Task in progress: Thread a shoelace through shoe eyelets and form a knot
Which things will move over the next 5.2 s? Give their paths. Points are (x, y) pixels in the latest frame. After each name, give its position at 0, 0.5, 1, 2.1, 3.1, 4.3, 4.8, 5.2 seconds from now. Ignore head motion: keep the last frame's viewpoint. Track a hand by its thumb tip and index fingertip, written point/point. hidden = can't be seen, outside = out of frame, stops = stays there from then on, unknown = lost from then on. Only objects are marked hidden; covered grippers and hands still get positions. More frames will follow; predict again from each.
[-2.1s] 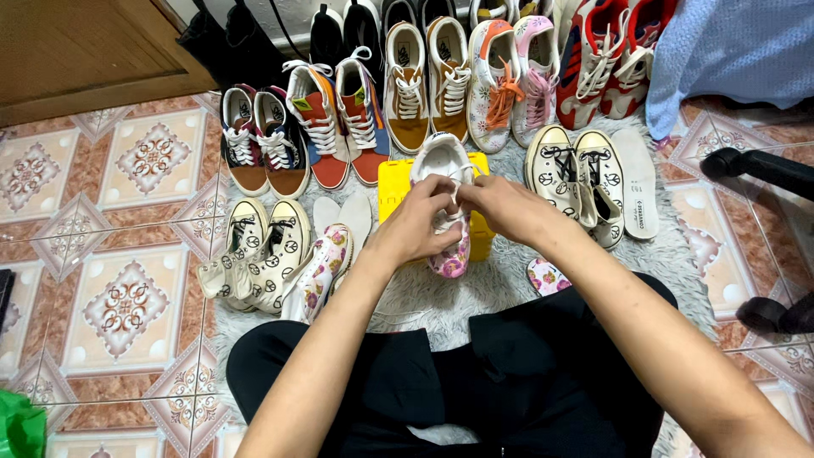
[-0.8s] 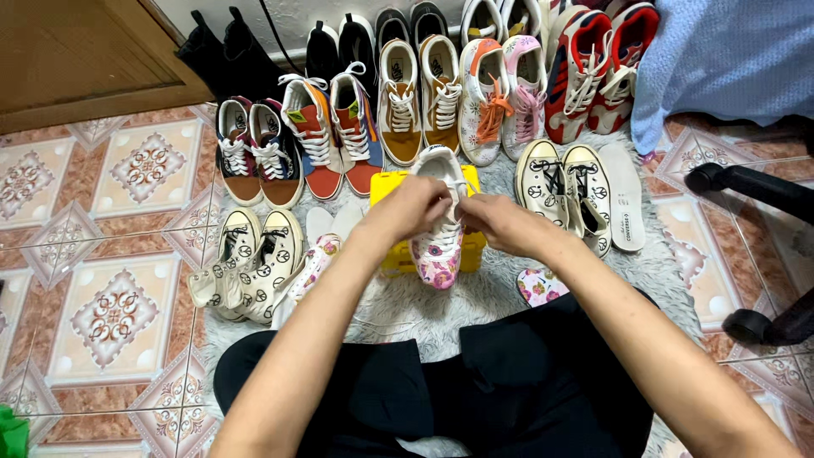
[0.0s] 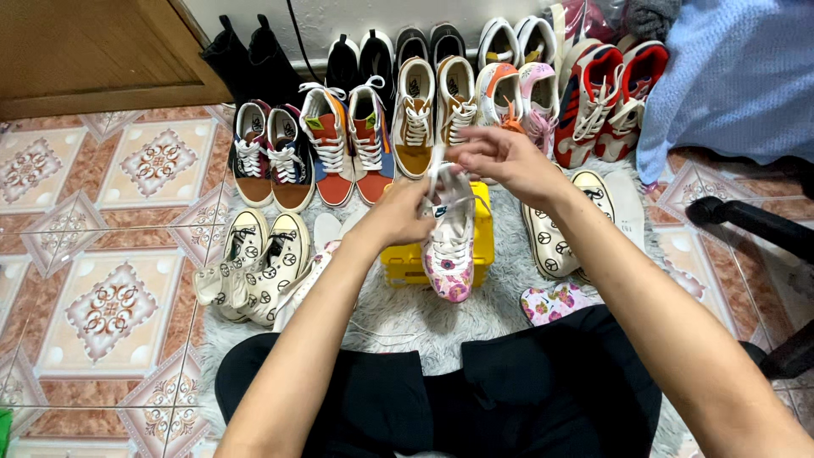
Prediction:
left hand: (430, 220)/(437, 201) (466, 218)/(444, 213) (457, 198)/(441, 215) (456, 197)/(444, 214) (432, 245)/(427, 233) (427, 250)/(424, 243) (438, 247)/(434, 245) (428, 242)/(429, 222)
right hand: (461, 169)/(462, 146) (418, 287)/(489, 208) (418, 278)/(484, 217) (454, 253)/(459, 244) (457, 229)/(453, 227) (466, 239)/(467, 238) (465, 240)/(466, 239) (472, 218)/(468, 203)

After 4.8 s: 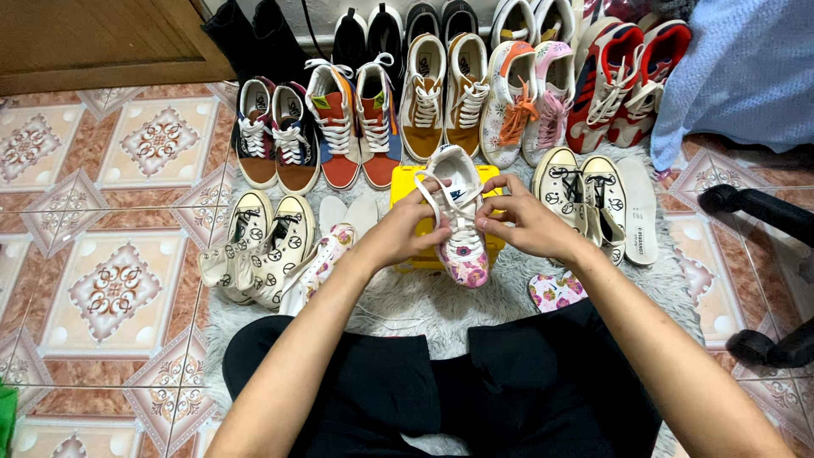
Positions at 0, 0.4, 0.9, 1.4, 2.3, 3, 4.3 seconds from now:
left hand: (453, 234)/(447, 231) (441, 229)/(443, 208) (466, 206)/(455, 187) (454, 207)/(440, 208) (446, 201)/(431, 194) (443, 199)/(436, 190) (277, 272)/(251, 239)
right hand: (480, 228)/(480, 226) (488, 205)/(484, 189) (473, 198)/(476, 194) (479, 204)/(486, 201) (485, 199)/(489, 196) (484, 205)/(483, 203) (612, 117)/(595, 138)

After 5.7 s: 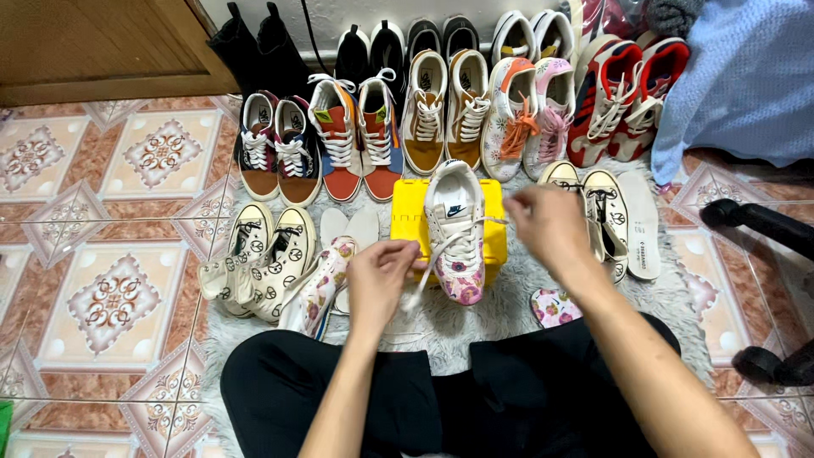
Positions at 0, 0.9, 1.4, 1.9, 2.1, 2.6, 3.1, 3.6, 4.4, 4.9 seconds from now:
white shoelace: (455, 234) (449, 238) (453, 227) (457, 220) (458, 224) (448, 238) (444, 247) (441, 242) stops
left hand: (416, 247)/(411, 246) (439, 227)/(429, 226) (439, 224)/(415, 213) (435, 222)/(421, 219) (432, 235)/(435, 221) (434, 235)/(432, 232) (426, 236)/(425, 232) (417, 235)/(416, 227) (420, 227)/(418, 227) (420, 207)/(428, 187)
right hand: (505, 205)/(516, 193) (444, 228)/(433, 222) (526, 178)/(519, 168) (627, 151)/(625, 144) (562, 190)/(561, 185) (443, 230)/(444, 227) (428, 224)/(443, 230) (441, 230)/(440, 222) (432, 225)/(442, 228) (433, 219)/(445, 224)

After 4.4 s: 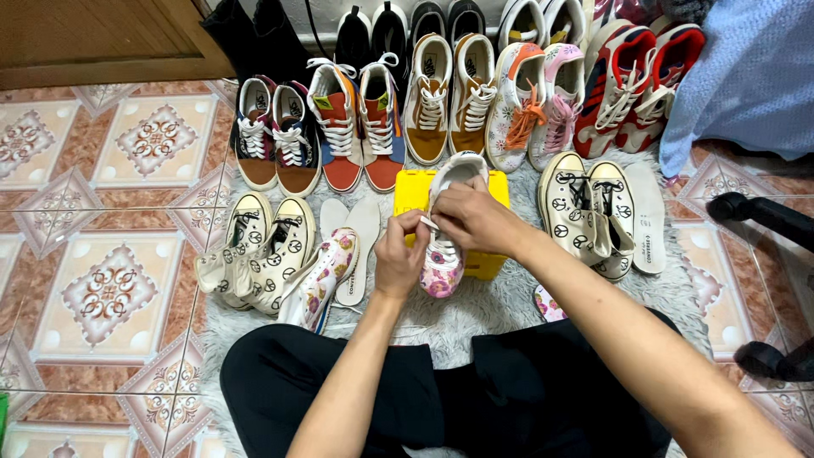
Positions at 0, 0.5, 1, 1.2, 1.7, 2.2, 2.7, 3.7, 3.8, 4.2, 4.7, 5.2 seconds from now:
white sneaker with pink floral toe: (448, 229) (448, 225) (463, 217) (456, 219) (456, 219) (457, 219) (458, 221) (460, 220) (460, 220) (458, 220) stops
white shoelace: (440, 239) (441, 240) (465, 228) (455, 225) (460, 224) (456, 227) (461, 230) (462, 231) (462, 232) (458, 227) (453, 228) (457, 220)
left hand: (422, 223)/(419, 223) (422, 203)/(431, 182) (446, 203)/(435, 206) (442, 198)/(430, 204) (452, 224)/(445, 212) (442, 223)/(443, 203) (452, 218)/(442, 219) (444, 224)/(441, 212) (446, 226)/(443, 210) (424, 219)/(420, 197) (430, 222)/(443, 201) (439, 229)/(452, 188)
right hand: (434, 221)/(444, 224) (435, 214)/(448, 220) (463, 206)/(480, 208) (464, 204)/(478, 209) (461, 183)/(478, 204) (459, 211)/(452, 203) (450, 213)/(459, 213) (447, 211)/(453, 215) (447, 212)/(455, 213) (462, 209)/(458, 211) (449, 210)/(455, 211) (462, 199)/(470, 202)

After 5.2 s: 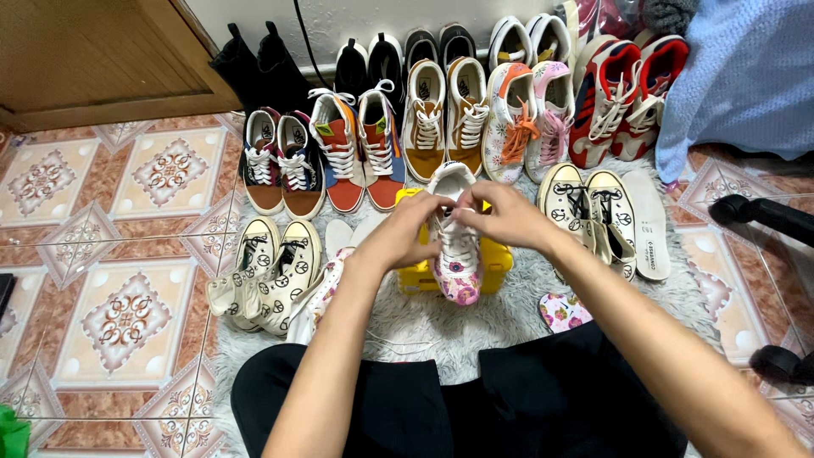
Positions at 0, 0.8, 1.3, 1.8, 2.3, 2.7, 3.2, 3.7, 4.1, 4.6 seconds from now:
white shoelace: (457, 237) (454, 239) (478, 231) (487, 259) (490, 261) (485, 252) (479, 250) (478, 252) (481, 234) (479, 239)
left hand: (440, 246)/(451, 206) (322, 261)/(299, 255) (470, 228)/(463, 228) (464, 256)/(456, 256) (461, 220)/(463, 222) (455, 217)/(467, 223) (455, 219)/(468, 224) (464, 226)/(468, 226) (466, 227)/(465, 228) (464, 226)/(460, 228)
right hand: (461, 216)/(468, 218) (494, 253)/(493, 240) (601, 230)/(598, 223) (571, 214)/(558, 215) (489, 225)/(489, 216) (489, 224)/(484, 216) (474, 232)/(474, 217) (473, 227)/(480, 215) (566, 205)/(559, 206) (564, 230)/(559, 204)

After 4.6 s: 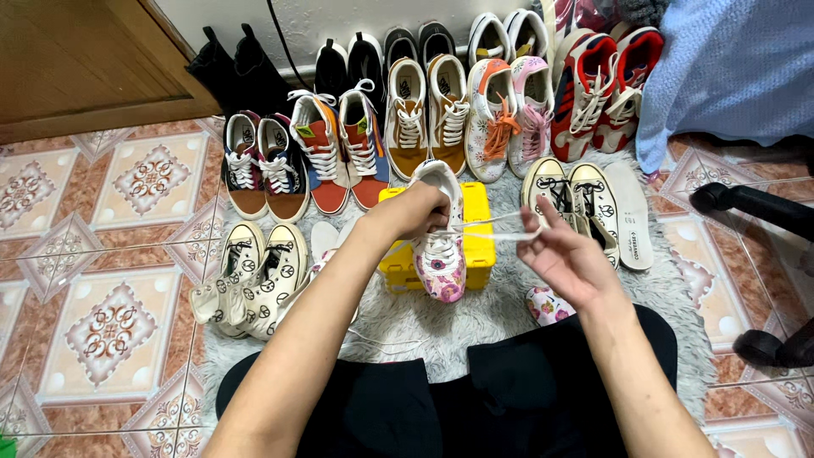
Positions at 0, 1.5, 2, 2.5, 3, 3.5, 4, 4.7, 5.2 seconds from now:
white shoelace: (460, 237) (430, 232) (425, 230) (434, 239) (433, 239) (425, 236) (431, 234) stops
left hand: (445, 225)/(442, 227) (352, 188)/(348, 184) (260, 213)/(262, 207) (429, 225)/(433, 222) (426, 225)/(417, 221) (431, 201)/(432, 195) (404, 228)/(392, 214) (330, 186)/(347, 198) (355, 198)/(336, 175)
right hand: (543, 225)/(537, 199) (456, 217)/(463, 226) (453, 218)/(453, 226) (459, 219)/(445, 220) (455, 221)/(453, 224) (441, 236)/(443, 227) (521, 144)/(509, 144) (575, 146)/(563, 140) (530, 177)/(528, 171)

